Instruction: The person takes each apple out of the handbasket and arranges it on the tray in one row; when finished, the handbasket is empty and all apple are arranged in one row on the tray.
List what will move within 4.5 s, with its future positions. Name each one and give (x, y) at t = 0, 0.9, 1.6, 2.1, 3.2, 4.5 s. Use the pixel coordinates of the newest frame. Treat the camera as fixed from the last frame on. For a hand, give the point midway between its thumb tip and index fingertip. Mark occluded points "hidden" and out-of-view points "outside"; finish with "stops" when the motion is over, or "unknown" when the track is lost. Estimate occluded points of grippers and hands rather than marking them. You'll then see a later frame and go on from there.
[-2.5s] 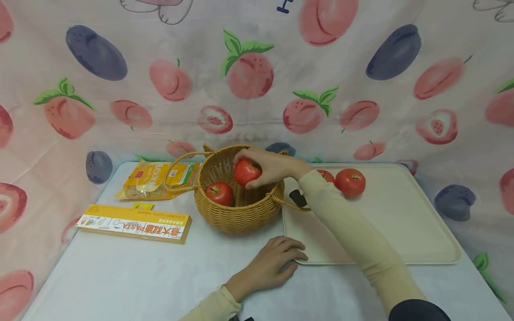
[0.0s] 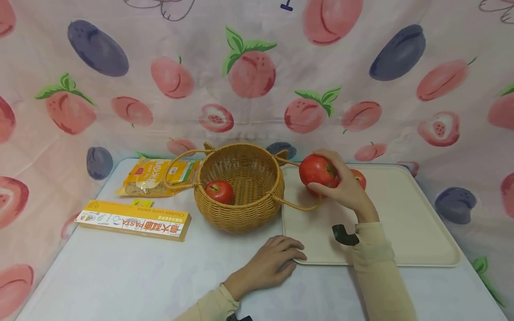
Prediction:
red apple: (318, 172) (337, 172) (355, 170) (370, 170) (383, 177) (379, 180)
right hand: (314, 169) (333, 167) (353, 164) (367, 162) (382, 167) (379, 170)

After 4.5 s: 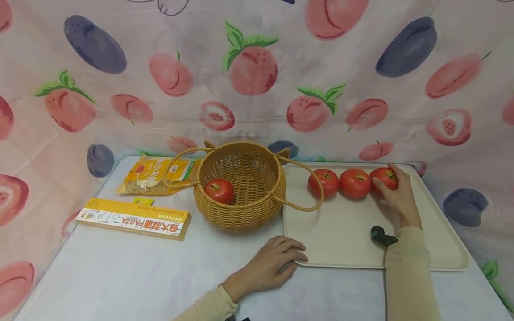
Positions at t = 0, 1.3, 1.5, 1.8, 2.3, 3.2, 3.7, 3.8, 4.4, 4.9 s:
right hand: (384, 170) (378, 161) (372, 160) (359, 160) (327, 167) (281, 181) (268, 184) (266, 183) (252, 188) (235, 192)

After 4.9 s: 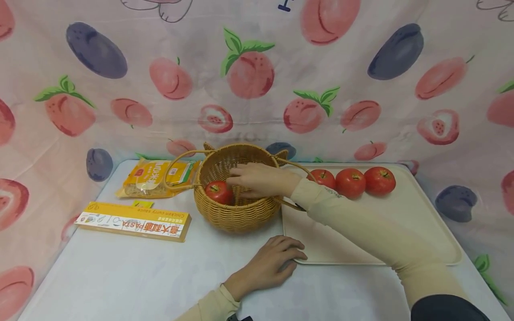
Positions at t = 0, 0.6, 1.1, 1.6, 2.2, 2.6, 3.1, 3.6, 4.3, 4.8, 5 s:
red apple: (218, 193) (218, 193) (219, 193) (226, 198) (235, 204) (236, 201) (234, 194) (238, 185) (244, 176) (255, 169) (260, 169)
right hand: (234, 193) (229, 196) (220, 200) (224, 203) (232, 208) (231, 207) (230, 198) (233, 189) (236, 177) (248, 170) (255, 170)

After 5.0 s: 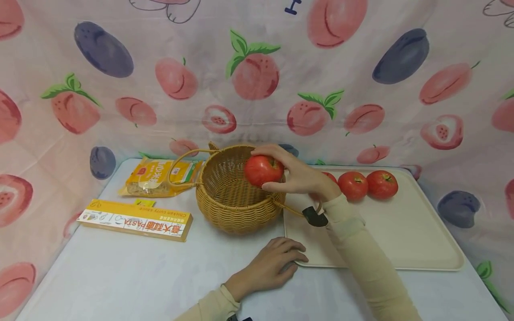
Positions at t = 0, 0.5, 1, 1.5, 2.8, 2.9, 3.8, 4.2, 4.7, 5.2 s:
red apple: (264, 170) (281, 171) (306, 172) (326, 167) (374, 162) (376, 162) (398, 166) (407, 167) (414, 171) (416, 178)
right hand: (259, 171) (281, 171) (305, 171) (326, 163) (373, 156) (377, 156) (398, 158) (407, 158) (416, 162) (418, 170)

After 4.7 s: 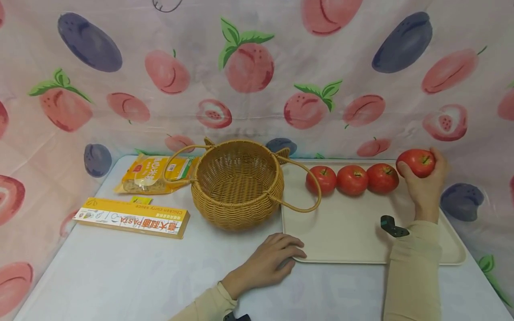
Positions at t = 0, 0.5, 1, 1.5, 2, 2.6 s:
red apple: (416, 164) (417, 171) (415, 174) (412, 178) stops
right hand: (418, 155) (420, 163) (418, 165) (412, 168) (416, 169) (418, 170)

